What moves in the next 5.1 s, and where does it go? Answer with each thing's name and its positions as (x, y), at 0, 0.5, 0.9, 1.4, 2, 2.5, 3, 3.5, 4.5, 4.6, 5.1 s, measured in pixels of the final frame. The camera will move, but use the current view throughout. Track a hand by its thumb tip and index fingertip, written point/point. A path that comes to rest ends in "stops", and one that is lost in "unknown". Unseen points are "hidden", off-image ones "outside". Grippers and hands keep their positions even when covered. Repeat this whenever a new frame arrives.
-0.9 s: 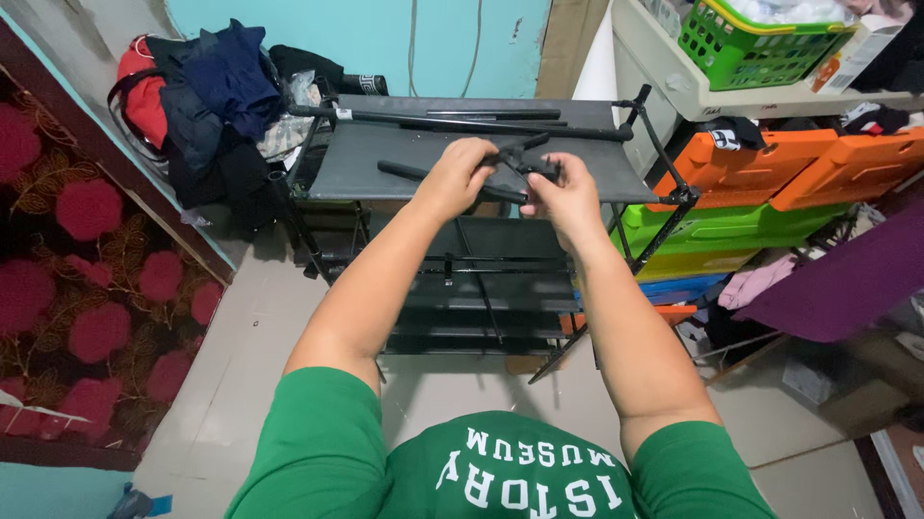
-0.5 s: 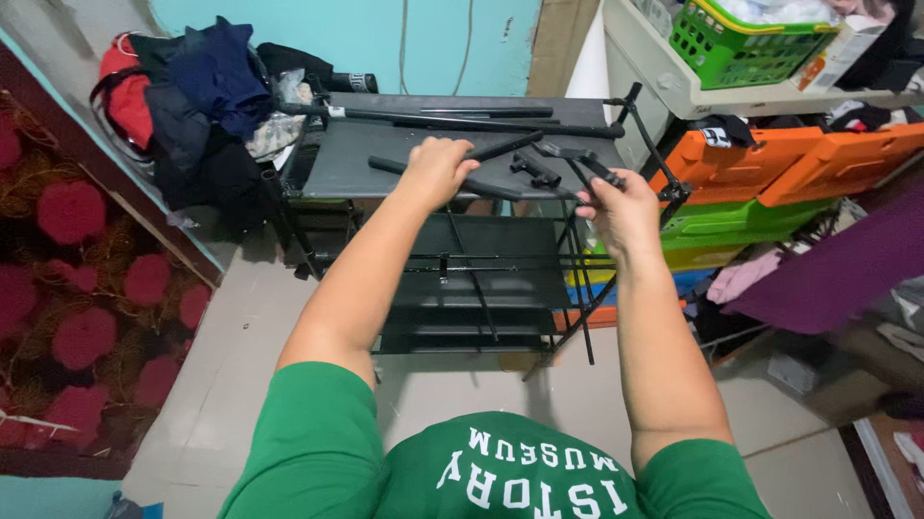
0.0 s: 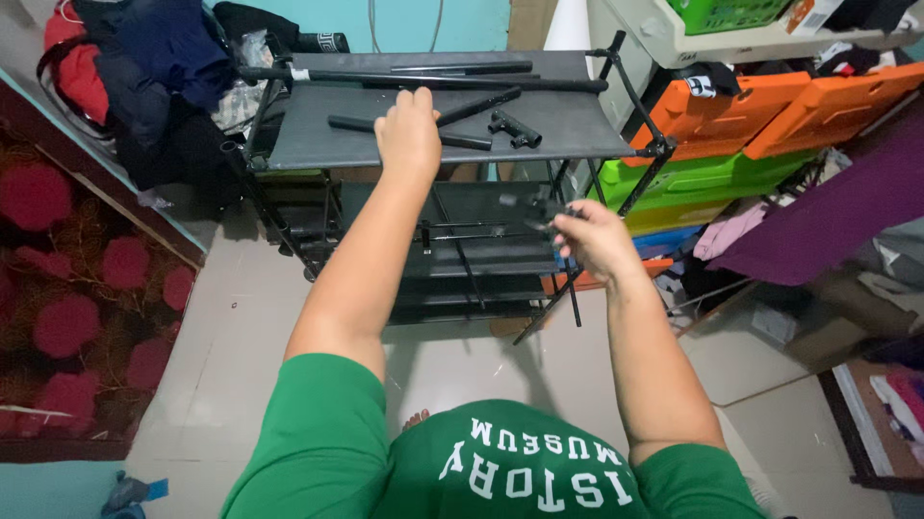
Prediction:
black plastic pipe connector: (546, 215) (533, 275) (482, 257) (534, 293) (614, 265) (595, 249) (589, 249) stops
left hand: (436, 114)/(427, 103) (503, 285)/(522, 262) (483, 264)/(484, 257) (547, 273)/(548, 270) (581, 240)/(585, 230) (574, 237)/(574, 235) (579, 250)/(579, 244) stops
right hand: (559, 218)/(560, 215) (526, 283)/(526, 280) (514, 290)/(508, 286) (541, 295)/(534, 295) (603, 276)/(596, 278) (587, 263)/(583, 271) (577, 262)/(573, 270) (574, 266)/(570, 263) (572, 259)/(570, 251) stops

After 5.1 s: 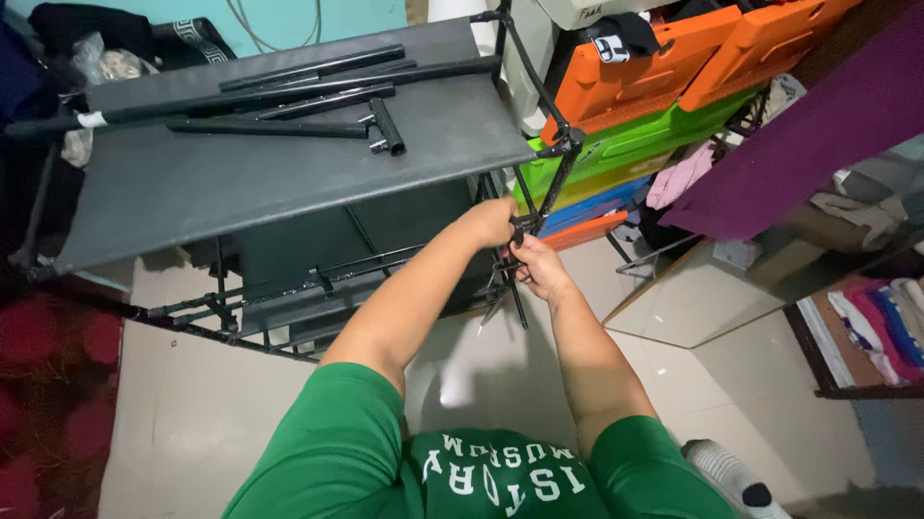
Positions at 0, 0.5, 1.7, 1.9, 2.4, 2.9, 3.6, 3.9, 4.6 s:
black plastic pipe connector: (521, 229) (527, 221) (525, 220) (522, 222) (520, 222) (509, 209) stops
left hand: (514, 231)/(513, 219) (522, 229)/(520, 213) (513, 229)/(517, 211) (505, 234)/(507, 213) (483, 261)/(481, 227) (461, 256)/(464, 224) (439, 269)/(436, 245) (483, 261)/(477, 222) (465, 270)/(475, 228)
right hand: (510, 239)/(505, 239) (518, 235)/(513, 236) (516, 227)/(515, 228) (517, 231)/(514, 229) (517, 222)/(521, 222) (509, 213)/(510, 212) (503, 219)/(508, 215) stops

